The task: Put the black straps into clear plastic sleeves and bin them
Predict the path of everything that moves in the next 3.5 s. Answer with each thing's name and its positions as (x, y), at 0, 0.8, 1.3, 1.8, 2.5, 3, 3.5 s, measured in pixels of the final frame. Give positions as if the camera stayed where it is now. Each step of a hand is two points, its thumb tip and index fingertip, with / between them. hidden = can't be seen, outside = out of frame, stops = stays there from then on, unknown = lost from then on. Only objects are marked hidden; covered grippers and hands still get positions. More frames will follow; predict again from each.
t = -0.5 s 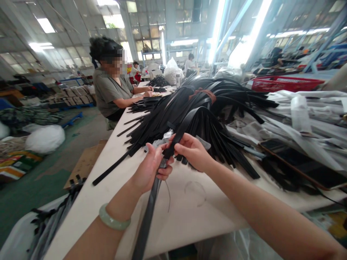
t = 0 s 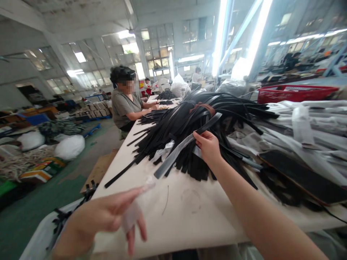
black strap: (183, 145) (167, 175) (160, 182) (153, 189) (143, 208) (120, 257) outside
clear plastic sleeve: (133, 211) (153, 212) (145, 216) (137, 218) (140, 216) outside outside
left hand: (136, 209)/(161, 189) (168, 168)/(170, 190) (156, 164)/(164, 188) (155, 161)/(160, 186) (151, 159)/(162, 178) (141, 221)/(146, 229) outside
right hand: (192, 134)/(194, 134) (172, 150)/(170, 152) (162, 158)/(163, 164) (166, 156)/(166, 159) (154, 174)/(159, 175) (158, 174)/(161, 176) (171, 161)/(171, 156)

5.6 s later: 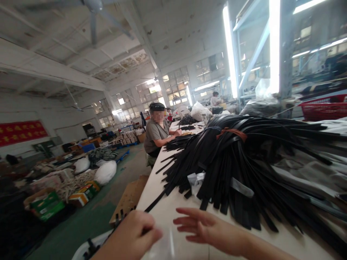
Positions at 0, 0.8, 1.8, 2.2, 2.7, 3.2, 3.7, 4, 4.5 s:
clear plastic sleeve: (163, 244) (183, 248) (169, 222) (176, 223) (174, 226) (175, 236) (177, 242) (191, 247) (193, 253)
clear plastic sleeve: hidden outside (287, 241) (313, 223) (344, 204) stops
black strap: hidden hidden hidden hidden (232, 148) (214, 146) (208, 148) (213, 147) (215, 149)
left hand: (163, 228)/(153, 240) (201, 195)/(200, 193) (174, 180)/(175, 180) (177, 181)/(179, 182) (178, 183)/(176, 177) (185, 186)/(185, 185) (199, 205)/(195, 194) (210, 215)/(205, 200) (209, 213)/(205, 199)
right hand: (198, 228)/(177, 211) (201, 192)/(203, 198) (247, 149)/(260, 155) unknown

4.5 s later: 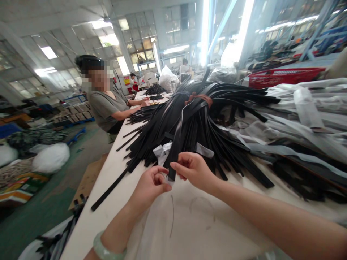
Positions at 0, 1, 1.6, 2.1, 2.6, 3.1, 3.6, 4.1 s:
clear plastic sleeve: (155, 235) (169, 232) (161, 236) (162, 246) outside outside outside outside
black strap: (182, 117) (187, 134) (178, 152) (181, 156) (178, 164) (176, 163) (174, 171) (175, 173)
left hand: (173, 187)/(169, 173) (181, 203)/(177, 177) (176, 190)/(170, 171) (178, 185)/(171, 170) (167, 173)/(175, 180) (173, 184)/(173, 199) (175, 193)/(174, 198) (172, 185)/(172, 192)
right hand: (170, 164)/(181, 171) (175, 153)/(176, 162) (171, 162)/(172, 171) (179, 149)/(180, 154) (180, 146)/(182, 151) (182, 146)/(181, 150) (182, 145)/(182, 148) (186, 140)/(186, 145)

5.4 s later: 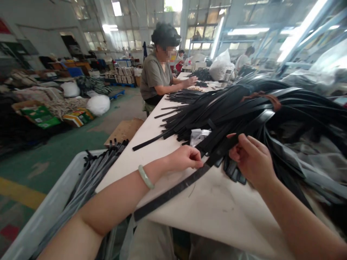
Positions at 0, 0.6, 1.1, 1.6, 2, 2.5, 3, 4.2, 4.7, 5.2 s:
clear plastic sleeve: (142, 213) (135, 222) outside outside outside (165, 244) (163, 255) hidden hidden hidden
black strap: (222, 149) (258, 142) (194, 184) (200, 186) (193, 209) (191, 205) (177, 231) hidden hidden hidden
left hand: (205, 167)/(199, 166) (186, 206)/(179, 208) (176, 180)/(174, 178) (202, 179)/(200, 204) (201, 193)/(196, 218) (200, 187)/(199, 204) (213, 186)/(210, 203) unknown
right hand: (233, 138)/(225, 141) (223, 144)/(226, 155) (201, 168)/(205, 181) (231, 140)/(223, 155) (220, 155)/(212, 168) (243, 137)/(230, 151) (233, 143)/(220, 158) (203, 175)/(193, 172) (279, 130)/(278, 129) (281, 145)/(282, 146)

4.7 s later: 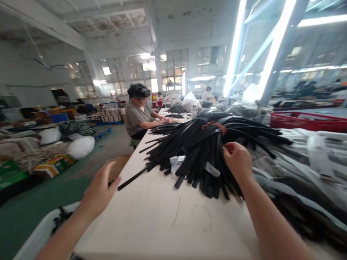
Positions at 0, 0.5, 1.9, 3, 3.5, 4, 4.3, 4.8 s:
clear plastic sleeve: hidden (239, 162) (182, 201) (174, 215) (175, 224) (168, 219) (168, 219) (170, 220)
left hand: (118, 175)/(115, 163) (182, 169)/(185, 158) (171, 163)/(165, 157) (184, 183)/(184, 166) (184, 187)/(182, 171) (182, 180)/(180, 168) (183, 185)/(181, 171) (185, 190)/(184, 174)
right hand: (224, 149)/(225, 148) (236, 159)/(238, 159) (180, 180)/(179, 192) (192, 167)/(199, 173) (186, 164)/(189, 173) (183, 167)/(188, 177) (186, 162)/(189, 173) (183, 168)/(186, 178)

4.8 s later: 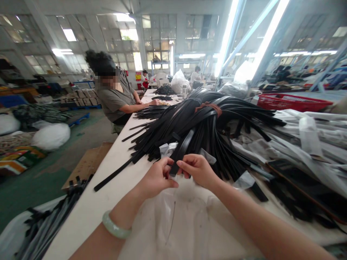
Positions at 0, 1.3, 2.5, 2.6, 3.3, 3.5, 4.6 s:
clear plastic sleeve: (163, 227) (160, 236) (158, 241) (160, 241) (162, 238) (160, 238) (157, 247)
black strap: (191, 133) (187, 150) (182, 178) (182, 180) (175, 199) (166, 216) (160, 237)
left hand: (180, 187)/(177, 167) (180, 183)/(174, 164) (182, 185)/(176, 165) (181, 189)/(177, 168) (181, 176)/(176, 161) (177, 171)/(172, 157) (181, 187)/(179, 197)
right hand: (176, 162)/(180, 173) (184, 154)/(183, 157) (185, 153)/(180, 157) (194, 145)/(189, 152) (186, 155)/(187, 162) (176, 168)/(182, 177) (182, 161)/(184, 168)

